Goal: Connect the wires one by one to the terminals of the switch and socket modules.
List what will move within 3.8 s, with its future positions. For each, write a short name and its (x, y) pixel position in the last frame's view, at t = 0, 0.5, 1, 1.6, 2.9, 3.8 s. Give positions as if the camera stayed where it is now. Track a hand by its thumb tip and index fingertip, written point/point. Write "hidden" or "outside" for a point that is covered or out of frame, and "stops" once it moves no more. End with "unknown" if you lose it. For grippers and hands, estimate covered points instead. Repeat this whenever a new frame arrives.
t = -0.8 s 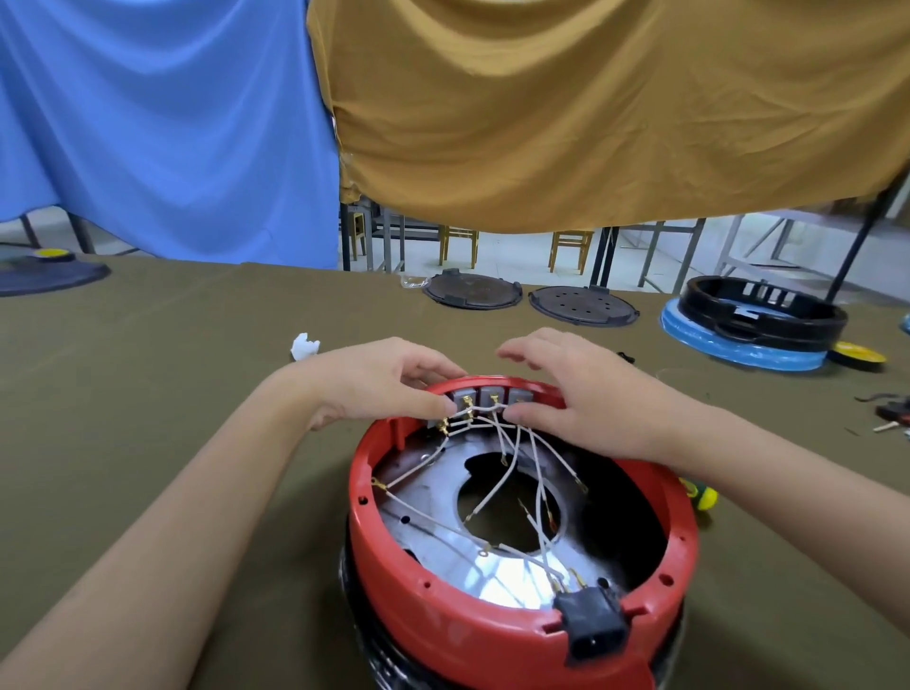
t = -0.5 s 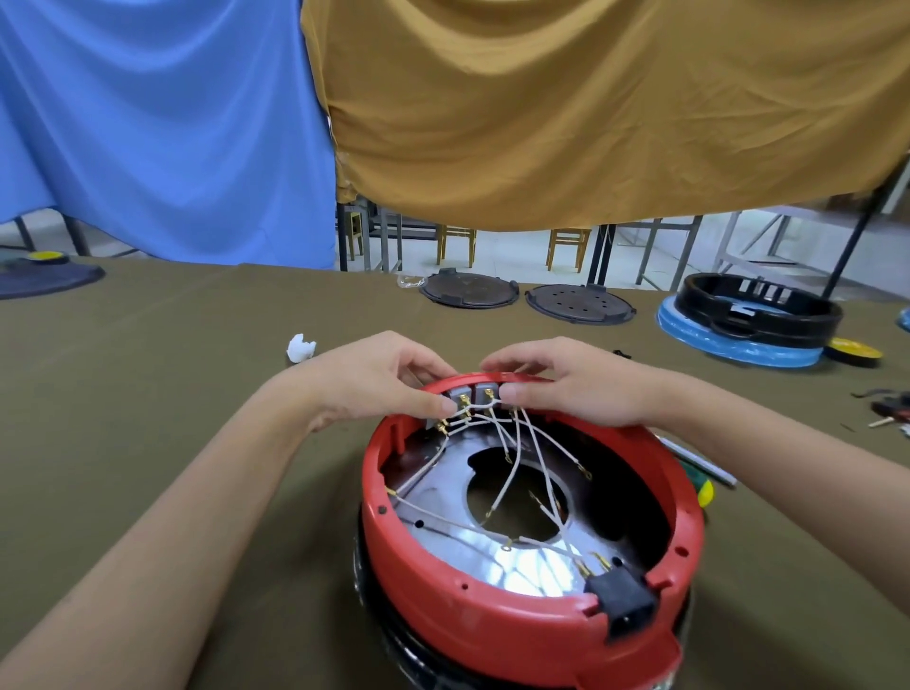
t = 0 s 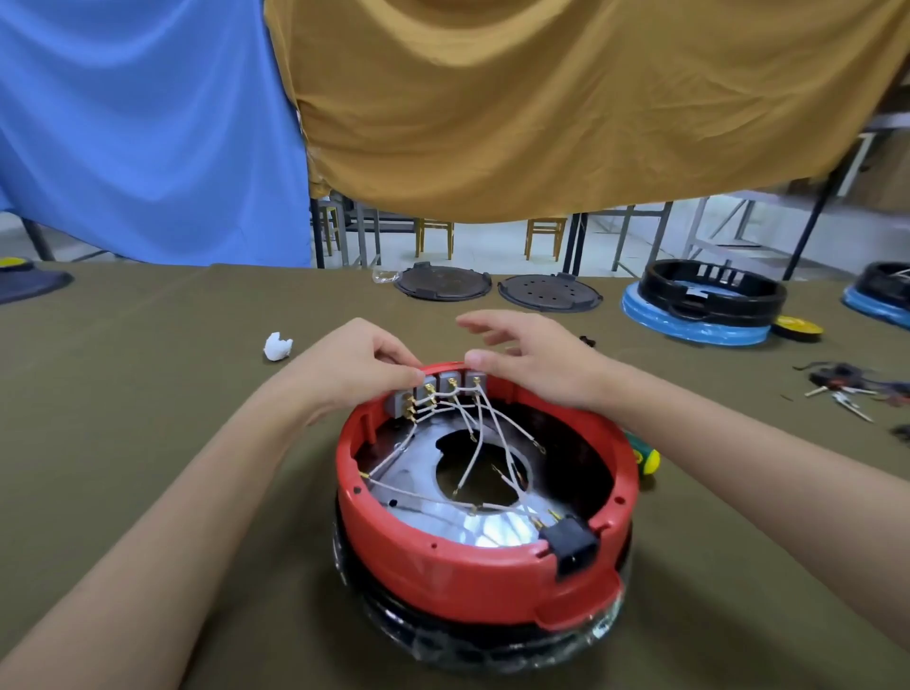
red and black round cooker housing with white wires: (483, 512) (480, 478) (482, 481) (479, 481) (472, 479) (498, 412)
left hand: (423, 377)/(426, 384) (382, 383)/(364, 385) (371, 388)/(370, 395) (372, 389)/(372, 397) (383, 457)/(384, 392) (447, 453)/(444, 383)
right hand: (466, 357)/(455, 327) (569, 435)/(577, 451) (574, 420)/(574, 433) (575, 453)/(580, 456) (532, 507)/(558, 384) (552, 426)/(555, 376)

